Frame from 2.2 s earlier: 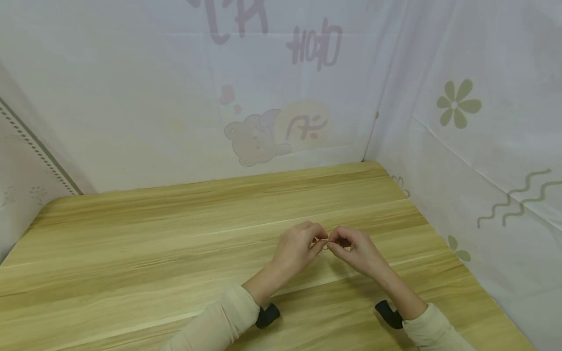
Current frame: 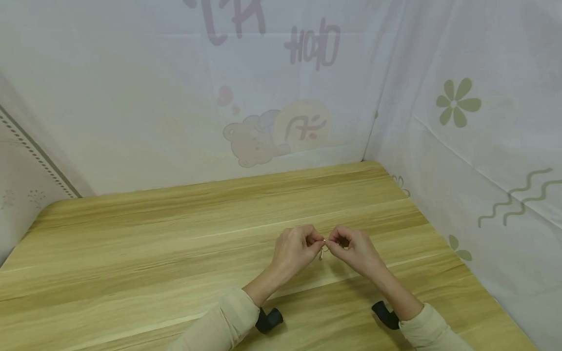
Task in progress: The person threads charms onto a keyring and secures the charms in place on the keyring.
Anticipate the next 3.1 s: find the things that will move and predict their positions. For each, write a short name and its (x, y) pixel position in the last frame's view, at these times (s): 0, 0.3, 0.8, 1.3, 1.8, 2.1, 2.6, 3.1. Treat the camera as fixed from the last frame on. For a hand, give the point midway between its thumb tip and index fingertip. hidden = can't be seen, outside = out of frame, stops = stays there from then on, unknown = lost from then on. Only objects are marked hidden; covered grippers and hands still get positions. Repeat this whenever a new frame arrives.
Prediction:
left hand: (316, 245) (316, 245) (314, 246) (315, 246) (316, 247) (316, 247) (321, 260) (321, 263)
right hand: (321, 247) (320, 249) (320, 250) (319, 250) (322, 252) (324, 255) (326, 262) (329, 263)

